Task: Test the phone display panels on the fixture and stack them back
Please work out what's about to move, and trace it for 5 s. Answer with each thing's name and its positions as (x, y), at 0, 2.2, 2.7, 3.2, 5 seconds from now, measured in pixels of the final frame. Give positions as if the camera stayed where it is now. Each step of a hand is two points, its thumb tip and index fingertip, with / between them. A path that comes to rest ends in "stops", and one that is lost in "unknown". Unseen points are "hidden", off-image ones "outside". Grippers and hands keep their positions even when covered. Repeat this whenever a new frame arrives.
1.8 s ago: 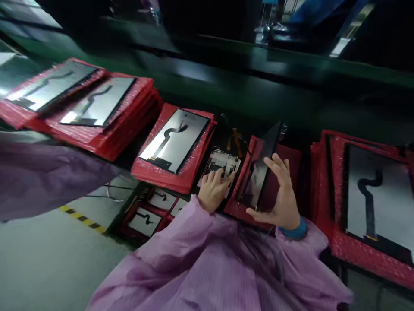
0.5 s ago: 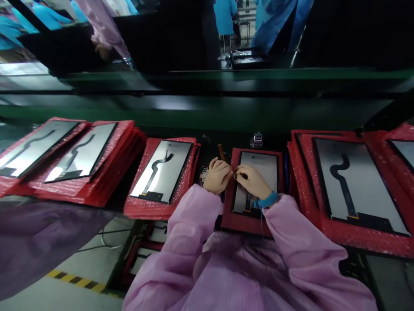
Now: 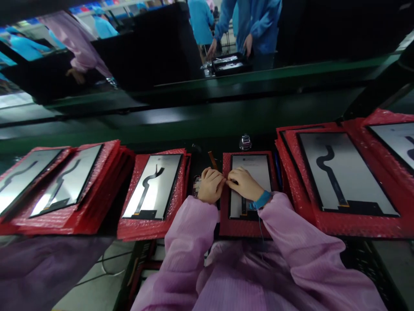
red bubble-wrap sleeve: (249, 195) outside outside hidden hidden
display panel with black flex cable: (343, 173) (343, 173) (343, 173) (343, 173) (245, 184)
red bubble-wrap sleeve: (343, 181) (343, 181) (343, 181) (343, 181) (244, 192)
orange ribbon cable: (224, 179) (216, 168) stops
left hand: (223, 178)/(225, 182) outside unknown
right hand: (226, 182)/(229, 186) (245, 158)/(243, 152) (243, 161)/(242, 155) (242, 202)/(234, 199) (270, 170)/(264, 163)

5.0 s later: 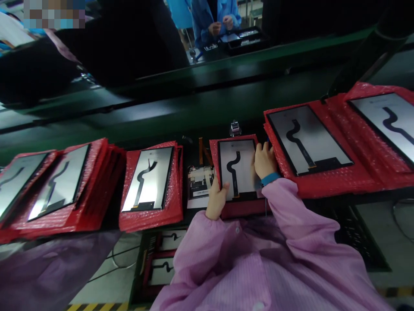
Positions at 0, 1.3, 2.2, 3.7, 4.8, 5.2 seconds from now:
blue marker pen: hidden (313, 202) (259, 191) (347, 192) (254, 146) (255, 146)
small blue pen cap: hidden (223, 204) (231, 198) (244, 208) hidden hidden
orange ribbon cable: (208, 156) (208, 156) (208, 156) (208, 156) (208, 156) (206, 145)
right hand: (260, 153)/(255, 147) (270, 189)/(260, 192) (242, 184)/(250, 194) (309, 184)/(309, 190) (254, 153)/(254, 143) (234, 138)/(236, 120)

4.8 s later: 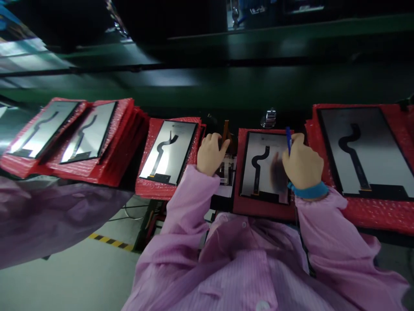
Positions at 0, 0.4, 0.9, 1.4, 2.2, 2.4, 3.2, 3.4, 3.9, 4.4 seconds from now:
orange ribbon cable: (230, 141) (231, 131) (226, 124) (234, 134) (239, 148) (239, 150) (242, 157) stops
left hand: (227, 140)/(222, 141) (223, 144)/(223, 132) (226, 127)/(226, 141) (235, 133)/(234, 139) (239, 145)/(240, 152) (240, 148)/(238, 155) (242, 155)/(238, 161) (241, 156)/(238, 162) (242, 156)/(238, 163) (245, 158)/(241, 162)
right hand: (286, 154)/(289, 142) (266, 130)/(275, 109) (262, 139)/(274, 121) (254, 164)/(263, 143) (252, 166)/(256, 142) (258, 154)/(270, 133) (249, 158)/(250, 164) stops

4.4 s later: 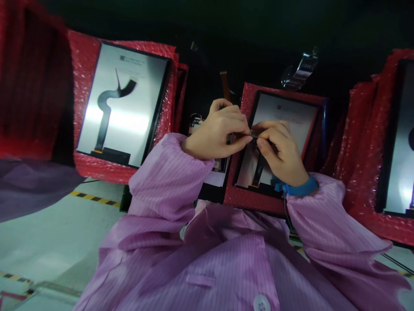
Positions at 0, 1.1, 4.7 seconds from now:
display panel with black flex cable: (277, 143) (277, 143) (234, 132)
orange ribbon cable: (247, 134) (219, 116) (219, 116)
left hand: (252, 138)/(243, 144) (219, 164)/(227, 152) (210, 189)/(231, 144)
right hand: (259, 140)/(257, 148) (287, 204)/(300, 183) (201, 225)/(208, 153)

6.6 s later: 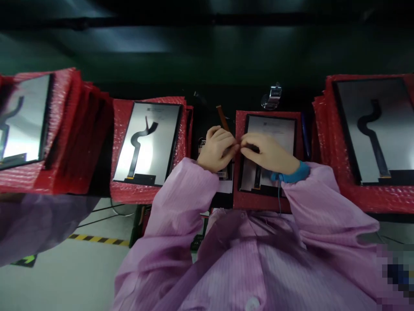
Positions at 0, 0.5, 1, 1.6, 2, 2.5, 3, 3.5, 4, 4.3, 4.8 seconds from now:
orange ribbon cable: (235, 144) (239, 148) (240, 147) (240, 146) (238, 146) (218, 119) (218, 119) (218, 119) (213, 116) (218, 116) (213, 118)
left hand: (237, 144)/(234, 150) (240, 148)/(238, 152) (240, 147)/(239, 152) (239, 146)/(238, 152) (236, 144)/(235, 150) (211, 144)/(213, 140) (211, 141)/(214, 142) (216, 132)/(212, 133) (217, 129)/(210, 130) (218, 132)/(213, 132) (217, 131)/(213, 132)
right hand: (242, 148)/(242, 152) (245, 151)/(244, 155) (245, 151)/(245, 155) (243, 150)/(246, 155) (241, 149)/(245, 155) (268, 124)/(266, 120) (264, 129)/(262, 123) (264, 127)/(262, 123) (262, 129)/(259, 125) (254, 136)/(246, 130) (209, 178)/(209, 159)

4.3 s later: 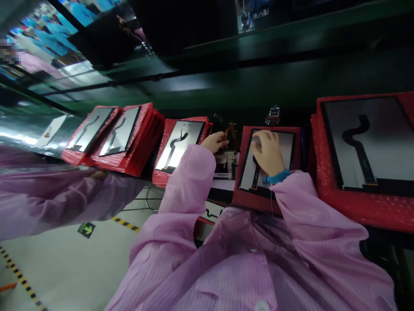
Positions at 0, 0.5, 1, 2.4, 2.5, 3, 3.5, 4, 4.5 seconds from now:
orange ribbon cable: (228, 130) (225, 132) (221, 126) (217, 130) stops
orange ribbon cable: (234, 137) (234, 137) (232, 133) (235, 141) (240, 129) (232, 130) stops
left hand: (228, 142)/(224, 142) (228, 141)/(225, 142) (224, 139)/(220, 129) (218, 159)/(221, 154) stops
right hand: (252, 145)/(247, 141) (216, 176)/(219, 162) (235, 144)/(235, 141) (220, 146)/(223, 141) (221, 147)/(223, 142) stops

